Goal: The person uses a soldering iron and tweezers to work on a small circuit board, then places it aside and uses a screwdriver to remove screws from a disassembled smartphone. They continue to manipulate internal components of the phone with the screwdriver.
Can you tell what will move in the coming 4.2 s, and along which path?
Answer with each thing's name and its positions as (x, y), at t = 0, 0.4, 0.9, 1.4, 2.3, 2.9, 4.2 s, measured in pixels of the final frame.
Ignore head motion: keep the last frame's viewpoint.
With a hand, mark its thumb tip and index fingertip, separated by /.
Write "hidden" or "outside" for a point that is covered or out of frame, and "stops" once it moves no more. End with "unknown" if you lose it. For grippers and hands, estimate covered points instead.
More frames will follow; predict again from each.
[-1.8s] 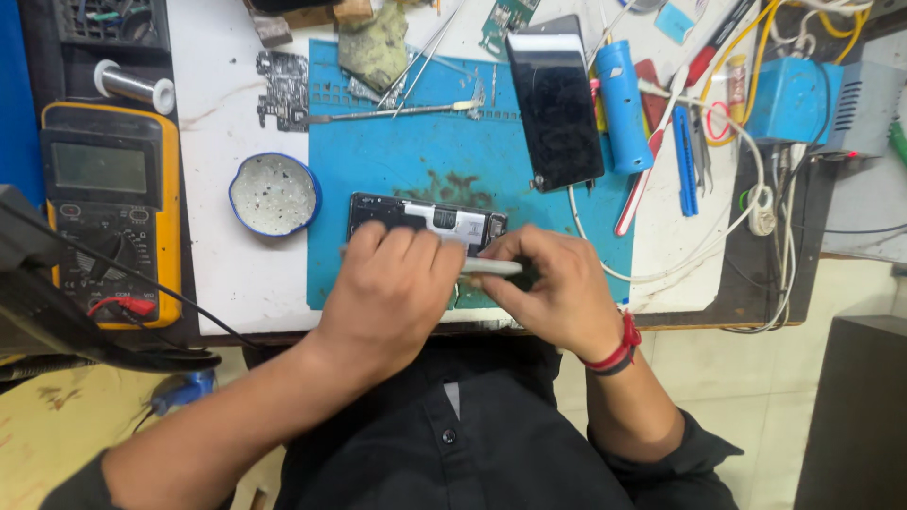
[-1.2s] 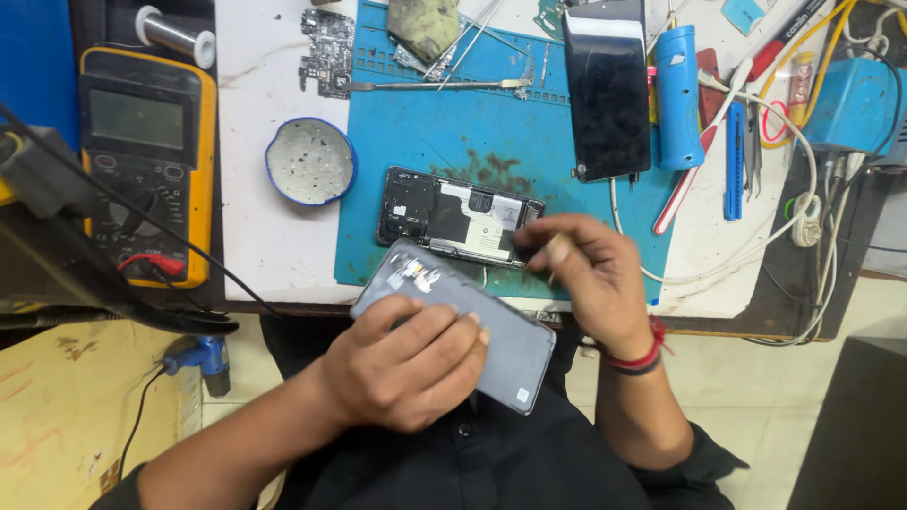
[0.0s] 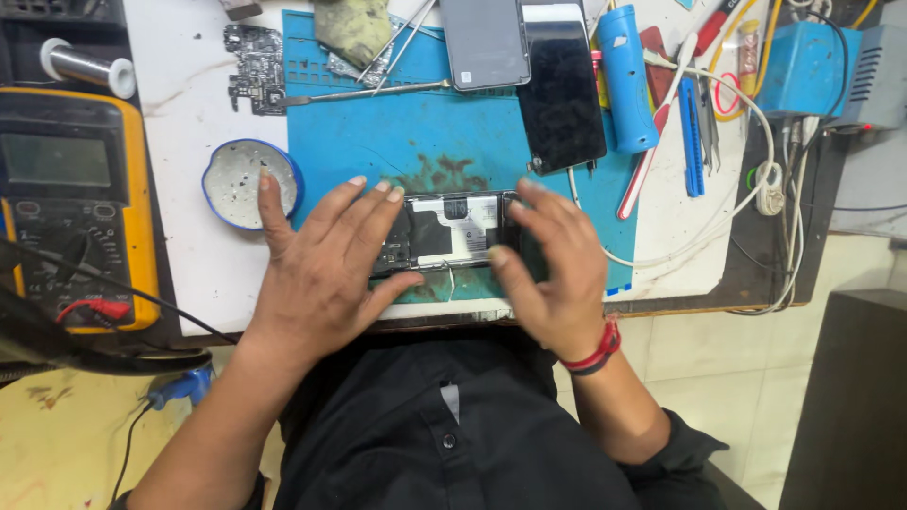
white charging cable: (745, 99) (745, 99) (760, 120) (735, 164) (652, 167) (648, 170) (640, 181)
red and white toothbrush: (655, 130) (655, 130) (641, 164) (728, 109) (691, 235) stops
left hand: (420, 283)/(390, 195) (420, 275)/(411, 219) (430, 281)/(426, 226) (424, 264)/(403, 202) (396, 270)/(362, 198) (400, 269)/(368, 204) (494, 320)/(478, 213)
right hand: (498, 254)/(520, 207) (428, 308)/(458, 210) (668, 73)/(662, 45) (853, 13)/outside (556, 238)/(539, 219) (552, 239)/(532, 223) (733, 82)/(731, 66)

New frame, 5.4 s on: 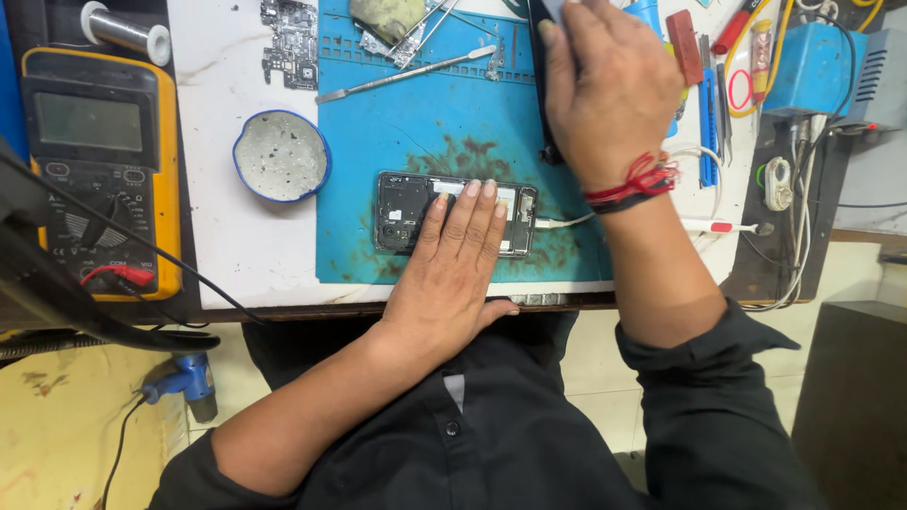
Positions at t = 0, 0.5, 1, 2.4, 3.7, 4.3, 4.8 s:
opened smartphone with exposed battery: (456, 215) (456, 215) (456, 215) (434, 232) (435, 225) stops
red precision screwdriver: (623, 63) (623, 63) (623, 63) (575, 198) (552, 190) (553, 189) (553, 183)
left hand: (514, 312)/(498, 202) (508, 312)/(494, 203) (508, 311)/(490, 203) (479, 270)/(480, 204) (482, 276)/(493, 225) (479, 277)/(493, 227) (490, 251)/(492, 230)
right hand: (558, 30)/(569, 5) (549, 198)/(562, 169) (620, 121)/(626, 103) (573, 210)/(625, 187) (561, 198)/(569, 169) (567, 195)/(579, 169) (555, 185)/(577, 157)

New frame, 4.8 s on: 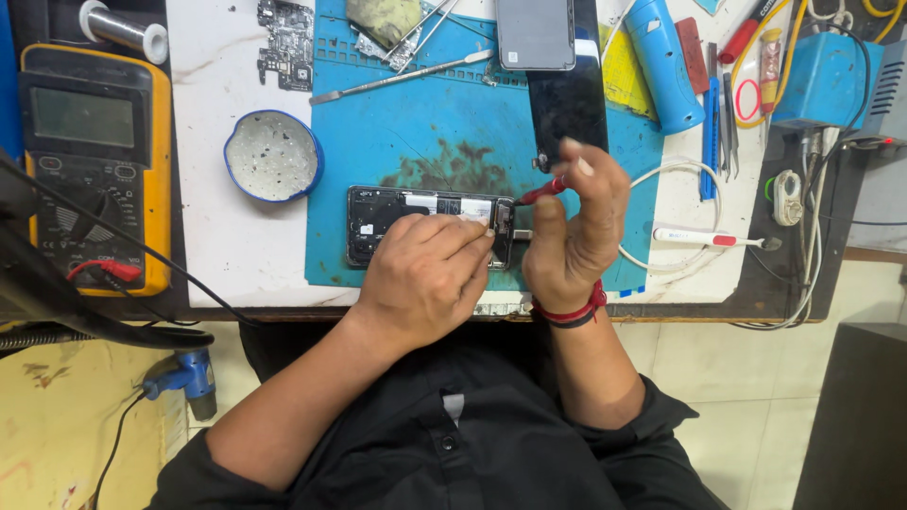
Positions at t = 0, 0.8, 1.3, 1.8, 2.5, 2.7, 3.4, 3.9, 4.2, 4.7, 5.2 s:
red precision screwdriver: (546, 190) (581, 196) (560, 186) (521, 191) (527, 186) (529, 190) (525, 187) (524, 188) (525, 194) (575, 186) (561, 216)
right hand: (554, 192)/(575, 165) (587, 203)/(639, 171) (571, 193)/(613, 169) (537, 192)/(542, 175) (549, 188)/(551, 161) (547, 190)/(553, 163) (537, 192)/(545, 168) (526, 190)/(541, 169) (552, 194)/(552, 172) (583, 193)/(638, 156) (567, 224)/(611, 199)

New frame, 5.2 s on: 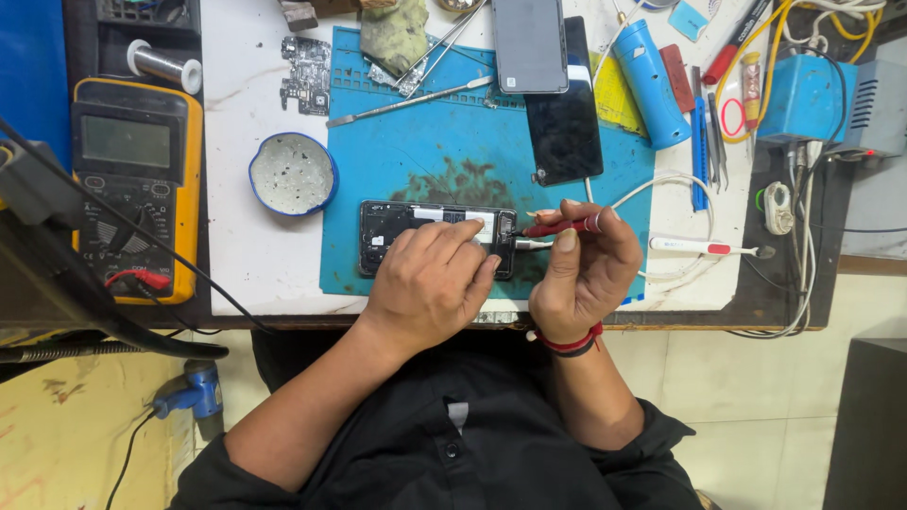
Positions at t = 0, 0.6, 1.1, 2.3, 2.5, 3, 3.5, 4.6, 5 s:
red precision screwdriver: (560, 227) (536, 238) (540, 223) (572, 224) (570, 231) (552, 227) (529, 232) (519, 235) (521, 231)
left hand: (493, 262)/(475, 255) (492, 261)/(479, 251) (496, 262)/(478, 255) (489, 259)/(490, 233) (490, 263)/(493, 235) (486, 262)/(485, 246) (492, 288)/(496, 268) (436, 162)/(457, 113) (455, 220)/(462, 192)
right hand: (567, 235)/(607, 210) (540, 245)/(546, 232) (556, 226)/(563, 201) (584, 230)/(630, 202) (583, 238)/(632, 211) (559, 235)/(599, 210) (538, 238)/(556, 220) (513, 243)/(530, 232) (521, 238)/(537, 221)

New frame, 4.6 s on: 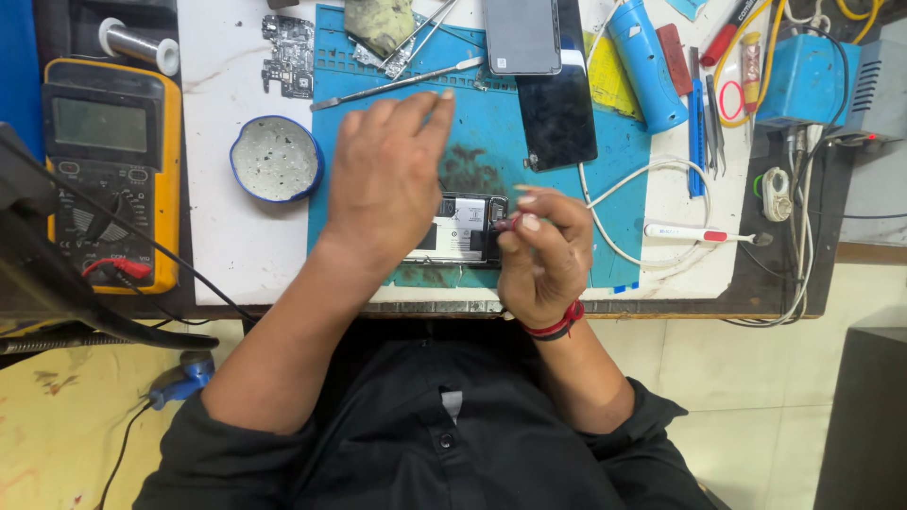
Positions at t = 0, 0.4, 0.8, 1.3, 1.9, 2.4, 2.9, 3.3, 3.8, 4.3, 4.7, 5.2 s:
red precision screwdriver: (512, 222) (514, 219) (519, 220) (558, 222) (547, 234) (524, 235) (525, 241) (522, 240) (532, 238) (568, 242) (556, 261) (551, 267)
left hand: (427, 149)/(448, 97) (446, 208)/(453, 179) (473, 246)/(472, 217) (484, 249)/(483, 224) (479, 244)/(476, 233) (480, 244)/(476, 233) (479, 243)/(472, 230) (488, 252)/(471, 249) (482, 249)/(478, 233) (492, 262)/(490, 236) (482, 250)/(481, 236) (483, 248)/(481, 235)
right hand: (505, 231)/(522, 219) (514, 226)/(529, 208) (533, 228)/(542, 205) (569, 231)/(615, 207) (554, 238)/(600, 220) (549, 236)/(555, 219) (541, 253)/(547, 232) (542, 247)/(543, 233) (552, 252)/(568, 229) (590, 252)/(632, 233) (572, 269)/(617, 246) (564, 279)/(597, 265)

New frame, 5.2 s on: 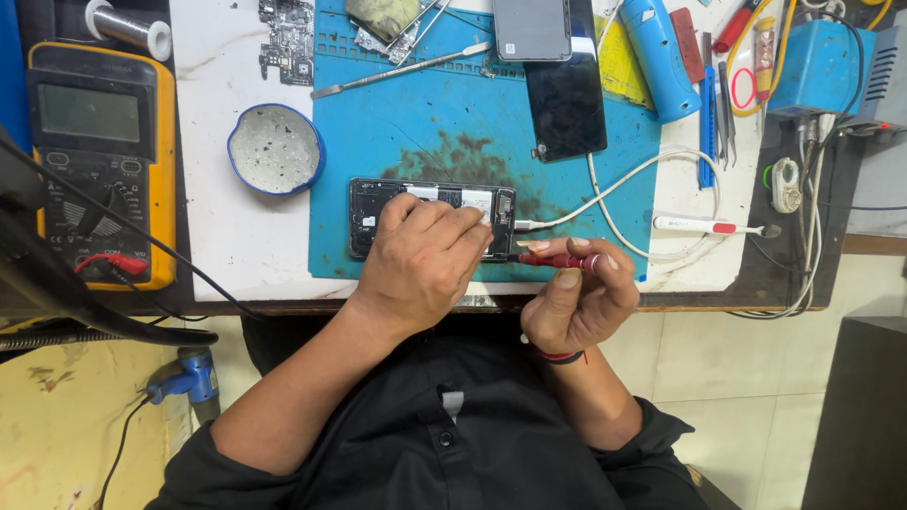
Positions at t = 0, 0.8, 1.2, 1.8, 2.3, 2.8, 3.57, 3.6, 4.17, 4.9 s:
red precision screwdriver: (557, 261) (543, 260) (534, 255) (546, 244) (607, 227) (530, 199) (539, 177) (537, 176) (579, 158) (602, 139)
small black plastic speaker cover: (503, 224) (503, 224) (503, 224) (503, 224) (503, 224) (503, 224) (505, 226) (506, 225) (511, 221) (479, 134)
left hand: (487, 241)/(486, 227) (486, 243)/(484, 226) (486, 243)/(484, 226) (497, 249)/(476, 242) (492, 233)/(485, 219) (462, 185)/(464, 129) (501, 267)/(475, 203) (501, 267)/(476, 203) (502, 267)/(477, 203) (471, 158)/(467, 132)
right hand: (571, 272)/(605, 258) (563, 276)/(573, 258) (546, 255)/(560, 247) (553, 252)/(600, 229) (620, 227)/(671, 197) (539, 209)/(514, 171) (523, 220)/(522, 189) (518, 227)/(522, 191) (544, 206)/(545, 171) (569, 147)/(568, 130)

